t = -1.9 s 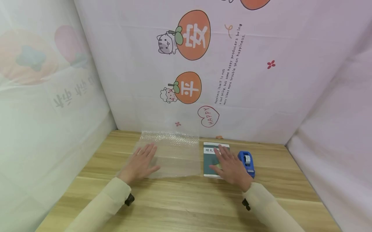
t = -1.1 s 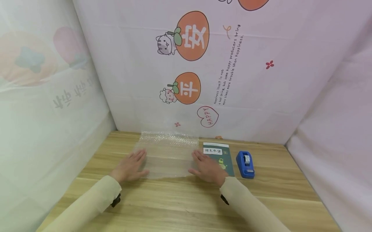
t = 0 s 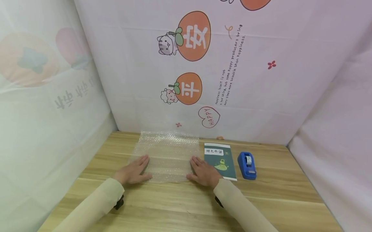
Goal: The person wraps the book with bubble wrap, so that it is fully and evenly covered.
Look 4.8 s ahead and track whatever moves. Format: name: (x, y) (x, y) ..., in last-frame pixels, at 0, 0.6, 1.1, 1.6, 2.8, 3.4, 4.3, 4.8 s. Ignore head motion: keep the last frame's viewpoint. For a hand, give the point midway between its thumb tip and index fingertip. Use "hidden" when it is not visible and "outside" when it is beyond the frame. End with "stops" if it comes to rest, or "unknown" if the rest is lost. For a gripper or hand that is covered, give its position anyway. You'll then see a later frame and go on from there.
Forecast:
left hand: (154, 166) (158, 169) (161, 170) (157, 166) (157, 168) (158, 170) (159, 167) (158, 167)

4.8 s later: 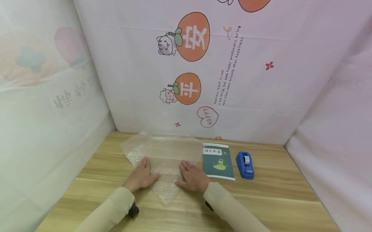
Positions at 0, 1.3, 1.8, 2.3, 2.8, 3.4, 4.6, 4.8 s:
left hand: (157, 166) (183, 155) (200, 156) (208, 161) (210, 160) (211, 165) stops
right hand: (181, 173) (214, 156) (229, 160) (235, 163) (234, 166) stops

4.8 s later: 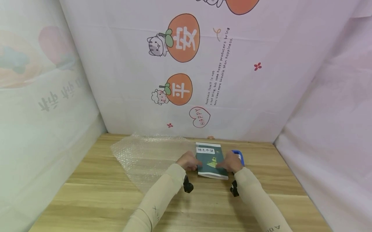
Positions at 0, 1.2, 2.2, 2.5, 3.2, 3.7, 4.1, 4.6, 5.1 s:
green book: (210, 160) (210, 159) (211, 156) (213, 155) (207, 147) (191, 147) (173, 147) (161, 151) (158, 154)
left hand: (204, 165) (202, 161) (203, 162) (203, 161) (197, 156) (181, 156) (163, 157) (150, 161) (148, 164)
right hand: (225, 164) (226, 164) (226, 167) (229, 165) (222, 157) (206, 155) (189, 156) (175, 159) (173, 161)

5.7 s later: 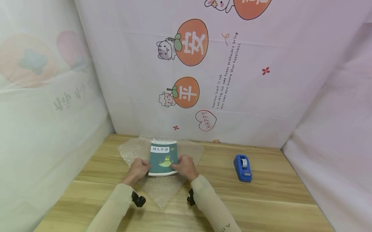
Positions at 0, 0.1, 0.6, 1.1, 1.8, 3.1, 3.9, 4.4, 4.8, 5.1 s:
clear bubble wrap sheet: (161, 162) (161, 162) (161, 162) (161, 162) (162, 164) (171, 166) (186, 168) (190, 169) stops
green book: (164, 158) (164, 158) (164, 158) (163, 158) (163, 158) (173, 161) (187, 162) (191, 164) stops
left hand: (153, 168) (153, 168) (151, 169) (153, 170) (155, 171) (165, 175) unknown
right hand: (177, 165) (177, 166) (178, 167) (181, 166) (184, 167) (193, 175) (206, 178) (211, 178) (223, 173) (231, 170)

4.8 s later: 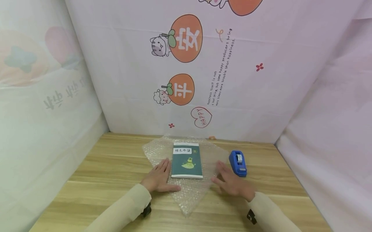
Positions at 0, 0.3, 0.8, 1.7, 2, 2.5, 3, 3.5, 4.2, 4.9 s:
right hand: (219, 169) (227, 166) (237, 165) (228, 160) (222, 156) (211, 154) (204, 155) (199, 159) (196, 169) (195, 170)

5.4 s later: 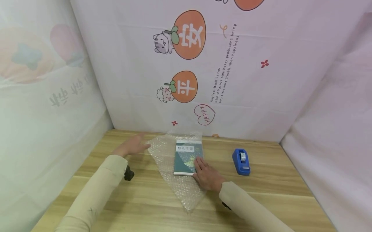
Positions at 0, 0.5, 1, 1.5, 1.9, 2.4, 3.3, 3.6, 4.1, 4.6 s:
left hand: (151, 138) (146, 139) (151, 145) (155, 148) (157, 151) (159, 149) (175, 143) (182, 145) (188, 150) (191, 150)

